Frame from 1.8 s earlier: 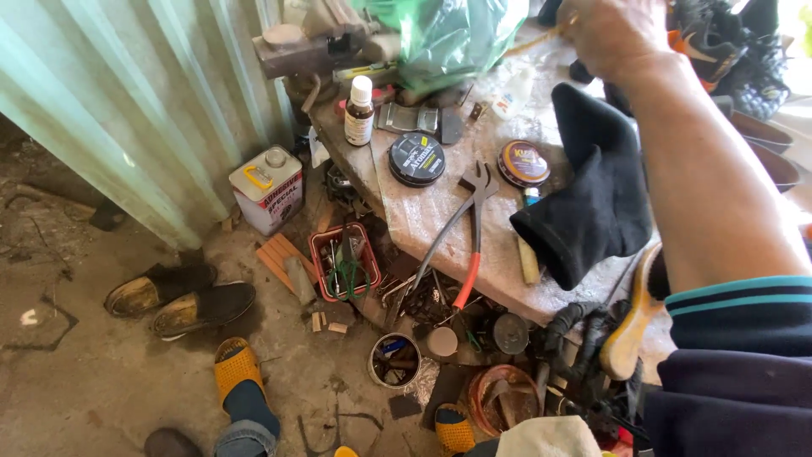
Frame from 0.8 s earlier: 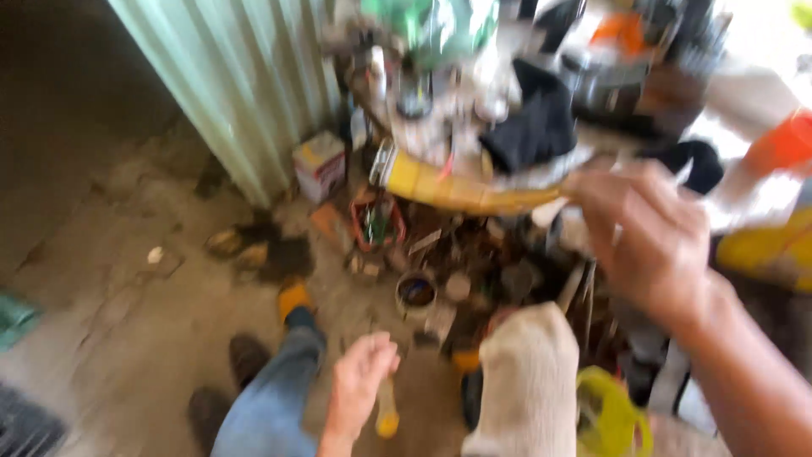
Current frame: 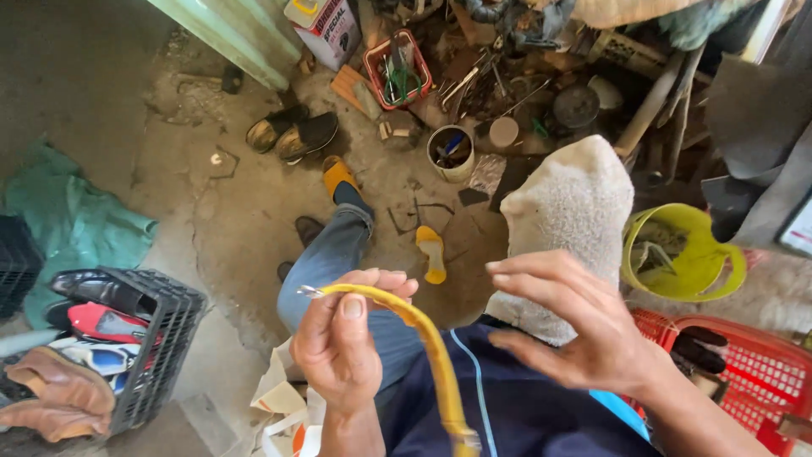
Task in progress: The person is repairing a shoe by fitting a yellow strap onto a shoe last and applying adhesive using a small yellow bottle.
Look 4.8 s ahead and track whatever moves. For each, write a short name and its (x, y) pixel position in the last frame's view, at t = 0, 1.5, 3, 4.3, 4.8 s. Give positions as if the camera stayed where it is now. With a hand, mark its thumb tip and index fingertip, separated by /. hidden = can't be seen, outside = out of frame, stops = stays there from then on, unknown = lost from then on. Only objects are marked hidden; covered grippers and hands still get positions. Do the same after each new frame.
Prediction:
yellow strap with metal buckle: (429, 333) (511, 268) (487, 270) (481, 282) (460, 286)
left hand: (353, 298)/(379, 282) (460, 334)/(470, 297) (459, 305)/(469, 312) (475, 293)/(481, 310) (463, 276)/(473, 283)
right hand: (499, 332)/(498, 280) (531, 219)/(497, 240) (500, 228)/(466, 258) (478, 255)/(446, 266) (482, 266)/(454, 260)

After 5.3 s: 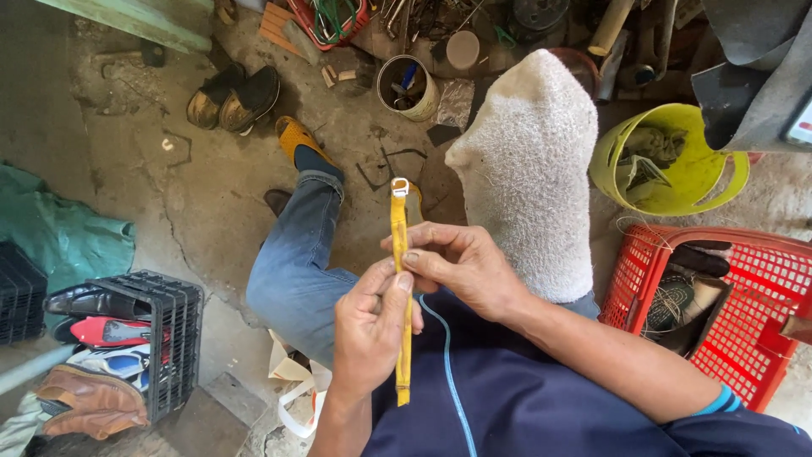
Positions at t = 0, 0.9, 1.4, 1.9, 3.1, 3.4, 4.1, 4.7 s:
yellow strap with metal buckle: (403, 289) (426, 260) (417, 225) (413, 212) (418, 266) (418, 265) (420, 309) (416, 251)
left hand: (409, 278)/(425, 264) (422, 284)/(436, 275) (407, 270)/(419, 281) (411, 272)/(424, 272) (416, 277)/(423, 272) (412, 273)/(422, 288) (415, 269)/(426, 274) (413, 278)/(427, 269)
right hand: (404, 255)/(387, 250) (437, 193)/(429, 185) (411, 245)/(399, 232) (407, 254)/(394, 234) (417, 239)/(413, 226) (426, 232)/(419, 225) (421, 256)/(408, 252) (449, 219)/(442, 195)

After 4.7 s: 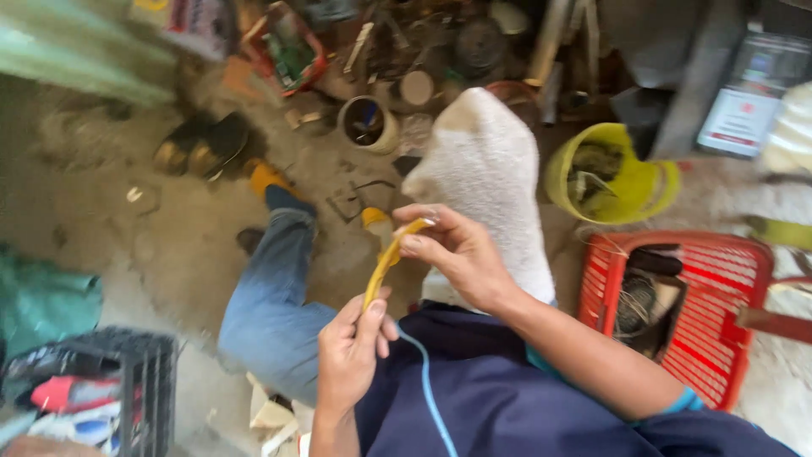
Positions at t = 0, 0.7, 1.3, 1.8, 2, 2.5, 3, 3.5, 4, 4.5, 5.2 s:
yellow strap with metal buckle: (378, 277) (372, 284) (380, 254) (369, 252) (373, 274) (389, 297) (350, 287) (331, 318) (322, 316) (311, 320) (310, 320)
left hand: (378, 303)/(392, 294) (373, 303)/(393, 310) (330, 321)/(347, 289) (360, 308)/(351, 281) (372, 311)/(357, 278) (376, 361)/(377, 329) (319, 340)/(321, 314) (280, 310)/(298, 298) (293, 309)/(308, 303) (264, 309)/(293, 297) (263, 309)/(288, 301)
right hand: (404, 244)/(396, 222) (379, 272)/(373, 265) (393, 233)/(380, 223) (363, 294)/(355, 258) (370, 270)/(365, 266) (403, 218)/(398, 216) (387, 249)/(385, 212) (354, 328)/(340, 335) (359, 327)/(343, 323) (366, 331)/(355, 322) (366, 333)/(365, 327)

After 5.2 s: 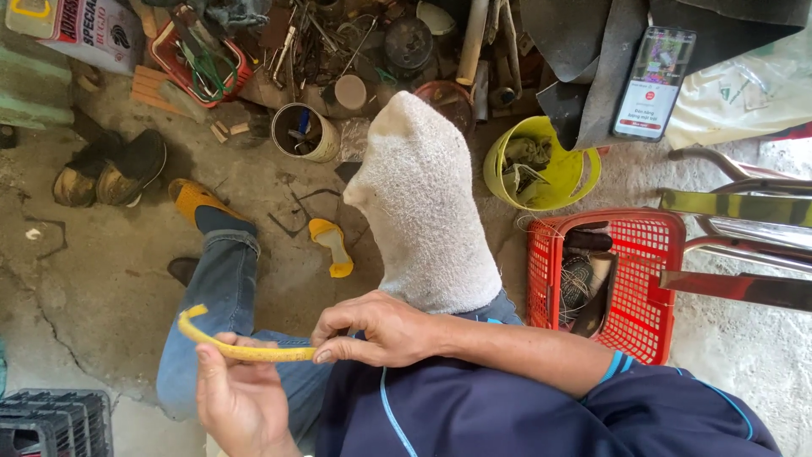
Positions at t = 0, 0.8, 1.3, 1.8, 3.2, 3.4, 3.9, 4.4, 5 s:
yellow strap with metal buckle: (256, 354) (245, 362) (293, 334) (292, 341) (199, 402) (189, 401) (185, 392) (180, 374) (173, 376)
yellow high-heeled sandal: (332, 246) (332, 246) (332, 246) (332, 246) (332, 246) (332, 246) (323, 248) (273, 218) (301, 277)
left hand: (200, 350)/(230, 336) (202, 357)/(224, 352) (274, 336)/(272, 338) (267, 336)/(274, 337) (139, 412)/(163, 393) (135, 407)/(159, 389) (131, 394)/(149, 374) (124, 381)/(120, 372) (121, 363)/(138, 333)
right hand: (320, 359)/(318, 352) (333, 350)/(312, 331) (322, 349)/(317, 335) (322, 360)/(309, 345) (313, 265)/(324, 254) (347, 273)/(360, 265) (324, 258)/(326, 258) (273, 232)/(278, 239) (297, 277)/(295, 279)

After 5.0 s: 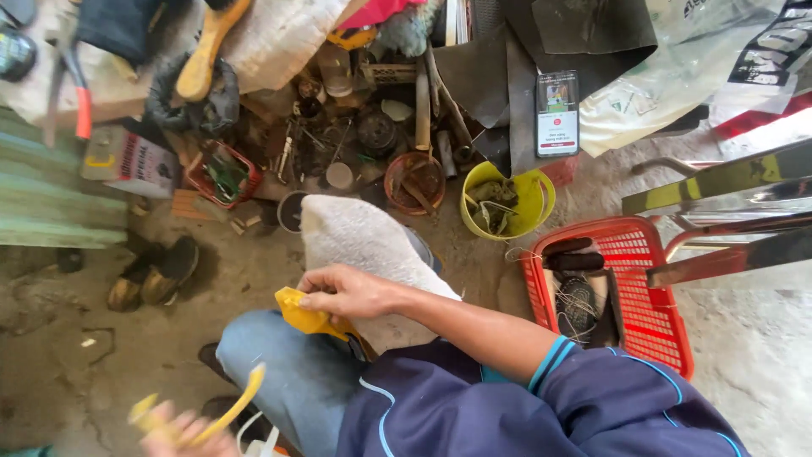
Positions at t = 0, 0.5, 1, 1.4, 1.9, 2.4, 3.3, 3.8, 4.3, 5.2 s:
yellow strap with metal buckle: (209, 429) (255, 395) (239, 405) (252, 381) (259, 372) (260, 399) (265, 405) (262, 381) (254, 387) (244, 373)
yellow high-heeled sandal: (311, 315) (303, 321) (295, 323) (292, 325) stops
left hand: (167, 416)/(180, 391) (227, 393)/(207, 392) (195, 412)/(186, 396) (213, 384)/(198, 369) (223, 375)/(197, 368) (231, 396)/(212, 380) (236, 392)/(223, 369) (245, 379)/(216, 362) (295, 403)/(275, 384) (276, 396)/(265, 391)
right hand: (301, 303)/(302, 308) (294, 317)/(299, 324) (288, 318)/(279, 313) (290, 326)/(266, 297) (301, 314)/(289, 299) (306, 360)/(310, 352) (312, 373)/(296, 359) (308, 376)/(306, 362) (315, 374)/(302, 372) (290, 332)/(299, 336)

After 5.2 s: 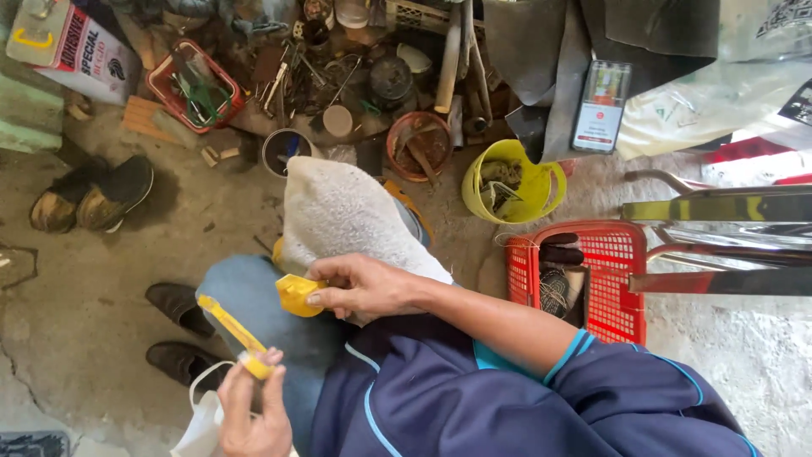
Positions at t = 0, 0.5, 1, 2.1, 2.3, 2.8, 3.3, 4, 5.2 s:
yellow strap with metal buckle: (241, 335) (296, 312) (292, 302) (272, 325) (273, 325) (270, 328) (275, 329) (276, 339) (263, 339)
yellow high-heeled sandal: (297, 289) (316, 285) (314, 288) (313, 296) (313, 296) (311, 297) (314, 299) (314, 305) (303, 307)
left hand: (277, 363)/(265, 357) (293, 332)/(290, 312) (293, 309)/(294, 302) (294, 305)/(302, 311) (296, 305)/(301, 309) (293, 304)/(289, 300) (293, 307)/(291, 304) (302, 317)/(303, 312) (280, 324)/(271, 303)
right hand: (309, 298)/(314, 303) (325, 290)/(328, 296) (325, 285)/(312, 289) (322, 294)/(305, 285) (323, 298)/(307, 285) (321, 299)/(305, 292) (322, 302)/(309, 297) (323, 308)/(314, 313) (315, 317)/(311, 306)

